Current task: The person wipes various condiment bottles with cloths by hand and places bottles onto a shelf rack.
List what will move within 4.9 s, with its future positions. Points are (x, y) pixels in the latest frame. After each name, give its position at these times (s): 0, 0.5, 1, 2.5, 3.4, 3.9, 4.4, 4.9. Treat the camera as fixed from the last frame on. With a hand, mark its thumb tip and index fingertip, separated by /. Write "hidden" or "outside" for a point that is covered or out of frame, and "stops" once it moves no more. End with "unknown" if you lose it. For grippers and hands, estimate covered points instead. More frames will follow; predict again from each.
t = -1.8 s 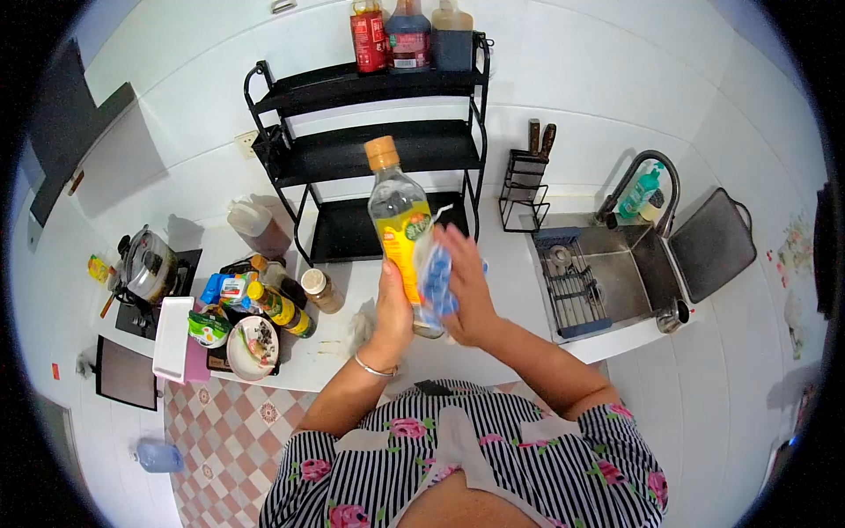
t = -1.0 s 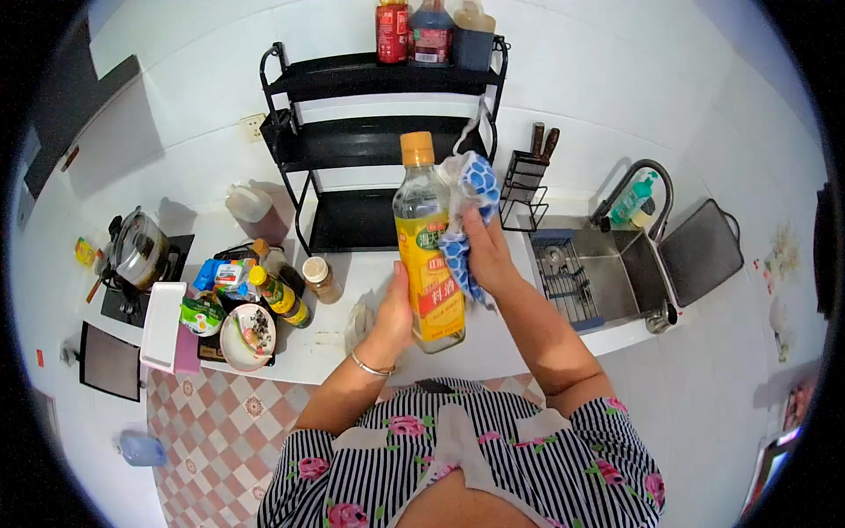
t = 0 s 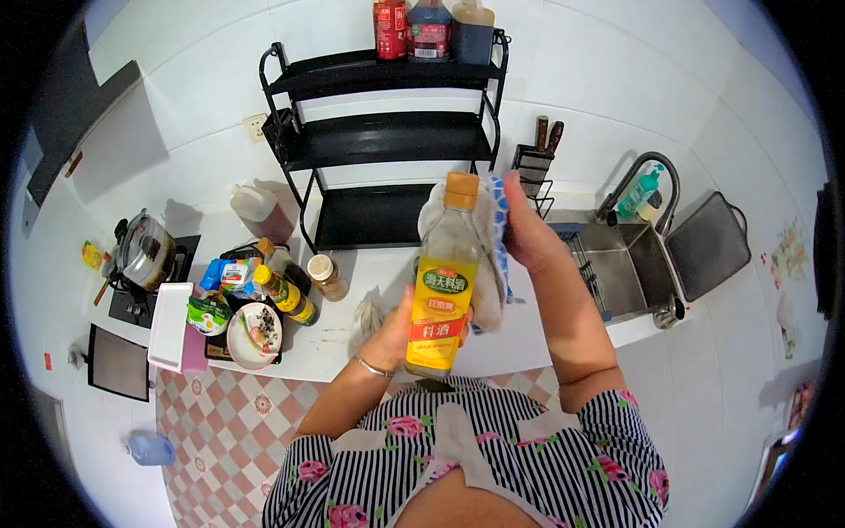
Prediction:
clear cooking wine bottle with yellow label and orange cap: (444, 280) (475, 286) (480, 264) (450, 263) (493, 245) (520, 221) (538, 225) (485, 209)
blue and white honeycomb-pattern cloth: (488, 251) (439, 232) (437, 233) (430, 232) (437, 248) (465, 255) (433, 247) (393, 246)
left hand: (402, 278)/(465, 293) (388, 266)/(390, 240) (405, 287)/(419, 276) (456, 297)/(439, 243) (469, 308)/(454, 270) (475, 285)/(475, 250) (437, 264)/(442, 238) (399, 255)/(407, 234)
right hand: (496, 173)/(458, 191) (479, 234)/(470, 206) (491, 212)/(486, 189) (493, 196)/(493, 198) (496, 228)/(487, 197) (558, 196)/(540, 170) (573, 210)/(584, 184) (514, 181)/(531, 164)

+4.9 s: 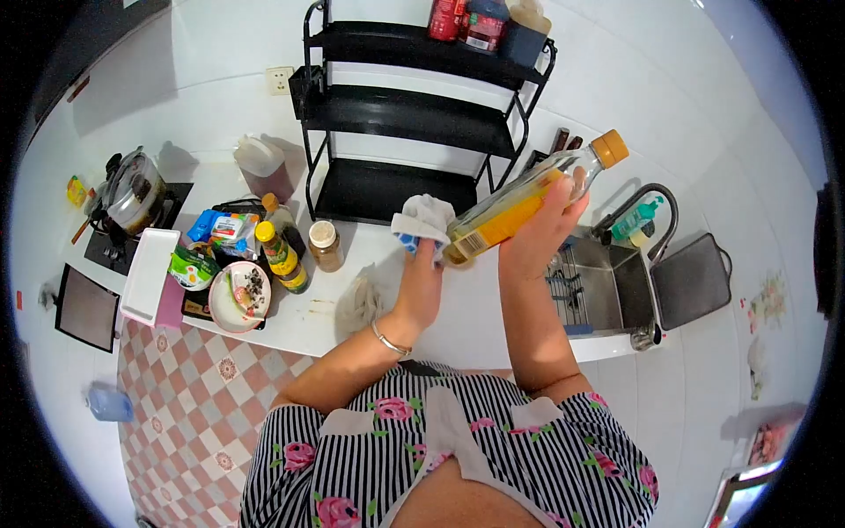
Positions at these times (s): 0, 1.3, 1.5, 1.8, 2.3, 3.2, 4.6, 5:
clear cooking wine bottle with yellow label and orange cap: (528, 202) (384, 58) outside outside outside outside (339, 29) hidden
blue and white honeycomb-pattern cloth: (422, 222) (323, 189) (317, 213) (296, 244) (301, 238) (303, 242) (312, 254) (396, 264)
left hand: (429, 232)/(437, 212) (331, 185)/(341, 179) (326, 209)/(336, 201) (302, 240)/(309, 233) (299, 245)/(308, 239) (302, 246)/(313, 241) (332, 257)/(348, 261) (407, 269)/(430, 272)
right hand: (565, 182)/(575, 170) (361, 69)/(394, 47) outside outside outside outside (344, 240)/(339, 180) (421, 275)/(418, 255)

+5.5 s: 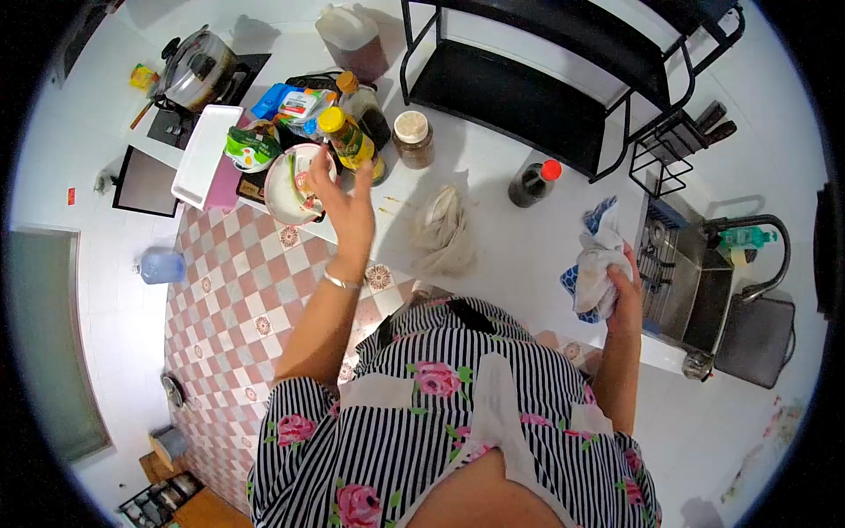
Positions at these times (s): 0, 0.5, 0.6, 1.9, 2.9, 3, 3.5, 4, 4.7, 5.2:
blue and white honeycomb-pattern cloth: (597, 261) (582, 253) stops
dark sauce bottle with yellow cap and yellow-green label: (351, 145) (362, 151) (366, 152) (477, 223) (476, 229) (476, 230) hidden hidden (488, 229) (483, 219)
off-white rag: (444, 231) (444, 231) (444, 231) (515, 188) (471, 214) (484, 196) (458, 211) (465, 237) (482, 198) (503, 219)
left hand: (371, 165)/(326, 149) (358, 111)/(350, 112) (362, 114)/(354, 116) (493, 240)/(492, 211) (492, 243)/(487, 214) (495, 244)/(487, 216) (499, 236)/(488, 210) (490, 238)/(483, 215) (494, 233)/(475, 217) (494, 231)/(474, 212)
right hand: (611, 267)/(616, 239) (570, 264)/(595, 238) (533, 261)/(556, 226) (526, 172)/(513, 165) (468, 202)/(474, 184) (485, 180)/(486, 176) (476, 217)/(478, 185) (475, 247)/(471, 206) (469, 192)/(466, 174) (498, 237)/(500, 204)

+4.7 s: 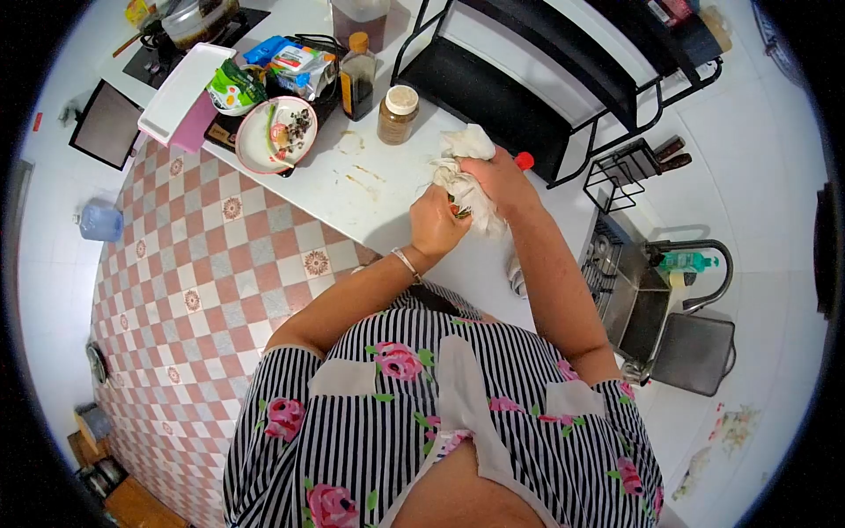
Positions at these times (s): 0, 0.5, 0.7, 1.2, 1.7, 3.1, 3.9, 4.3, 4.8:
dark sauce bottle with yellow cap and yellow-green label: (458, 209) (457, 197) (458, 196) (460, 195) (462, 194) (525, 207) (541, 200) (547, 202) (547, 177)
off-white rag: (466, 172) (487, 191) (456, 199) (464, 171) (482, 192) (613, 167) (602, 151) (586, 154) (617, 172)
left hand: (468, 210)/(452, 191) (471, 206)/(455, 184) (471, 213)/(463, 191) (469, 211)/(457, 188) (477, 209)/(461, 180) (496, 258)/(484, 195) (494, 286)/(505, 223) (510, 288)/(519, 213) (509, 263)/(505, 191)
right hand: (456, 163)/(454, 148) (481, 206)/(485, 177) (464, 208)/(468, 176) (458, 153)/(450, 150) (454, 201)/(473, 172) (579, 178)/(593, 142) (607, 176)/(596, 135) (590, 187)/(585, 138) (566, 182)/(565, 143)

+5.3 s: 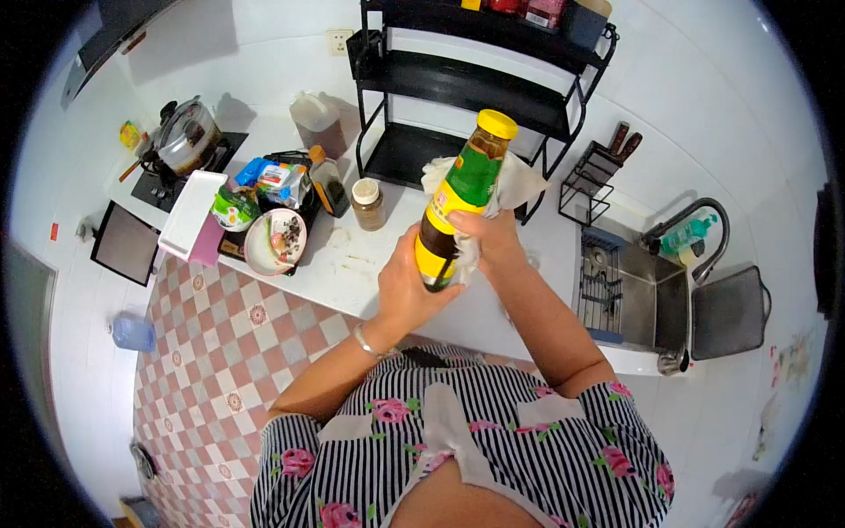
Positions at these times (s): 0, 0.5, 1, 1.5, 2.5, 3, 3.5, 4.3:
dark sauce bottle with yellow cap and yellow-green label: (459, 201) (457, 190) (462, 178) (468, 174) (433, 211) (402, 168) (418, 198) (374, 241)
off-white rag: (506, 189) (502, 187) (503, 193) (516, 198) (492, 218) (455, 235) (472, 241) (426, 271)
left hand: (458, 278)/(429, 227) (457, 268)/(420, 219) (448, 260)/(414, 211) (460, 255)/(418, 196) (455, 168)/(444, 156) (388, 116)/(370, 107) (412, 176)/(392, 157) (367, 220)/(354, 211)
right hand: (449, 218)/(454, 178) (441, 217)/(449, 178) (437, 225)/(446, 183) (437, 231)/(451, 182) (442, 274)/(420, 202) (434, 251)/(421, 230) (451, 196)/(416, 202) (502, 283)/(515, 267)

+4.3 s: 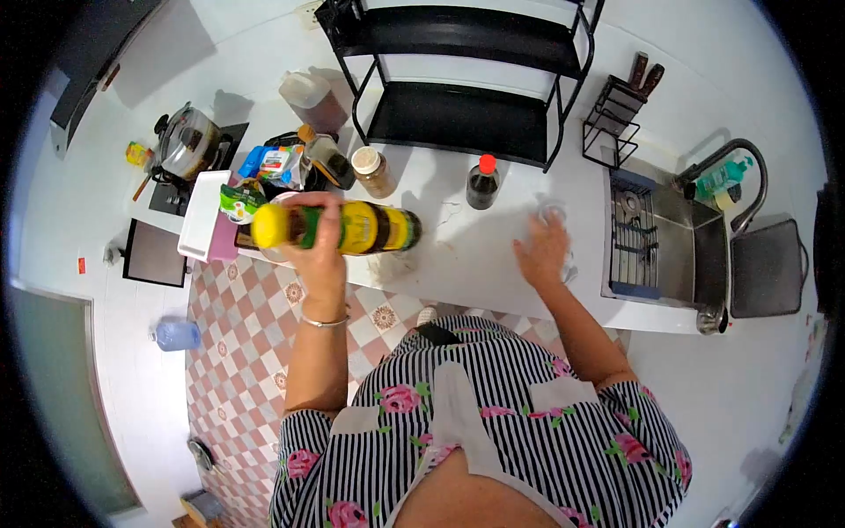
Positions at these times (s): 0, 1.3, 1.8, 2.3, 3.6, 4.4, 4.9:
blue and white honeycomb-pattern cloth: (554, 235) (562, 174) (539, 203) (507, 255) (562, 257) (573, 208) (572, 221)
dark sauce bottle with yellow cap and yellow-green label: (346, 226) (491, 222) (499, 223) (519, 210) (524, 242) (544, 212) (534, 200)
left hand: (334, 204)/(319, 197) (505, 235)/(496, 208) (513, 230)/(507, 208) (510, 239)/(522, 214) (478, 342)/(529, 306) (504, 336)/(523, 271) (495, 319)/(514, 248)
right hand: (521, 241)/(534, 222) (593, 172)/(558, 162) (563, 156)/(537, 160) (517, 241)/(513, 199) (593, 199)/(529, 153) (591, 169)/(558, 139) (575, 183)/(541, 136)

